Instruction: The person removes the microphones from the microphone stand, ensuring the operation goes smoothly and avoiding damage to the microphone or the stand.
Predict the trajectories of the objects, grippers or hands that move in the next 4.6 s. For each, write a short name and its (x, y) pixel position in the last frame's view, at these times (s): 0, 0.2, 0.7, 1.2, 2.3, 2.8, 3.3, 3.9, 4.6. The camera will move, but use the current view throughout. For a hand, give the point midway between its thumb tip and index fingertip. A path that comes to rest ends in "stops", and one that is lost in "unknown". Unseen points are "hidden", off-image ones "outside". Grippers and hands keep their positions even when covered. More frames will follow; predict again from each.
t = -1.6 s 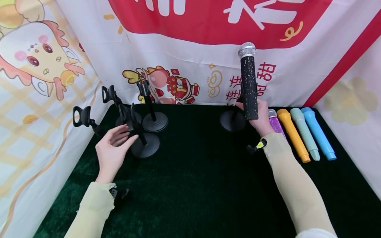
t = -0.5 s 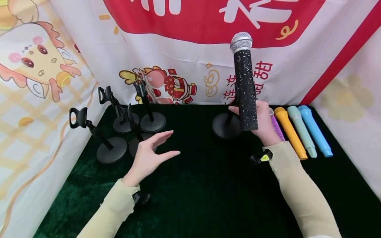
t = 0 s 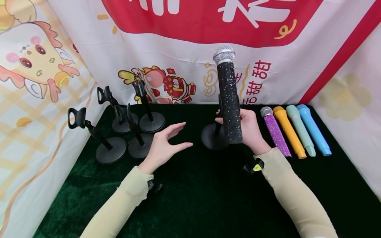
black glitter microphone: (229, 95) (222, 102) (217, 109) (217, 109) (217, 109) (216, 109) (216, 107) (217, 97) (216, 95)
black round-base microphone stand: (217, 128) (213, 133) (209, 139) (210, 139) stops
left hand: (184, 132) (187, 132) (193, 133) (199, 133) (212, 127) stops
right hand: (215, 117) (211, 123) (207, 128) (222, 121) (213, 102) (212, 101) (212, 98) (213, 88) (214, 88)

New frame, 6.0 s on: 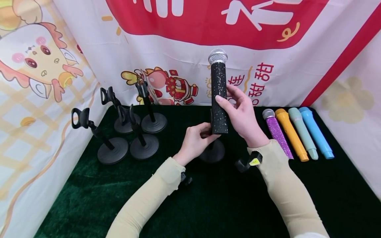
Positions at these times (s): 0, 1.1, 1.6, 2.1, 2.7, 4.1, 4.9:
black glitter microphone: (219, 92) (218, 82) (220, 75) (218, 71) (221, 67) (253, 69) (258, 91)
right hand: (217, 90) (216, 80) (217, 74) (215, 70) (218, 67) (248, 70) (253, 90)

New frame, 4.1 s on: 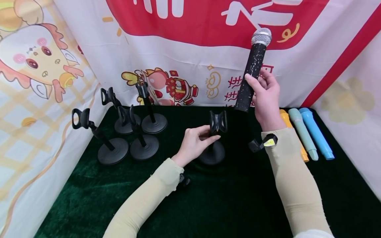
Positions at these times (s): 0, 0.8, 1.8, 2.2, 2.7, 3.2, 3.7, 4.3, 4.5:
black glitter microphone: (252, 70) (258, 91) (263, 115) (264, 125) (263, 130) (262, 134) stops
right hand: (248, 71) (253, 90) (260, 113) (262, 121) (260, 127) (259, 132) stops

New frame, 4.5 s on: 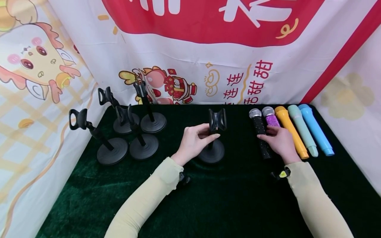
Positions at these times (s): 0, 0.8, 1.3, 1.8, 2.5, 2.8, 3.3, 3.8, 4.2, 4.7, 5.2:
black round-base microphone stand: (214, 139) (214, 139) (214, 138) (214, 139) (213, 139) (213, 139) (213, 139) (213, 139) (212, 139) (203, 127) (181, 112)
left hand: (215, 131) (215, 131) (215, 131) (214, 130) (214, 131) (211, 131) (212, 132) (212, 133) (211, 132) (202, 119) (180, 103)
right hand: (259, 130) (255, 114) (233, 113) (216, 117) (214, 118) (212, 118) (212, 118) (211, 124) (211, 124) (219, 117) (229, 117)

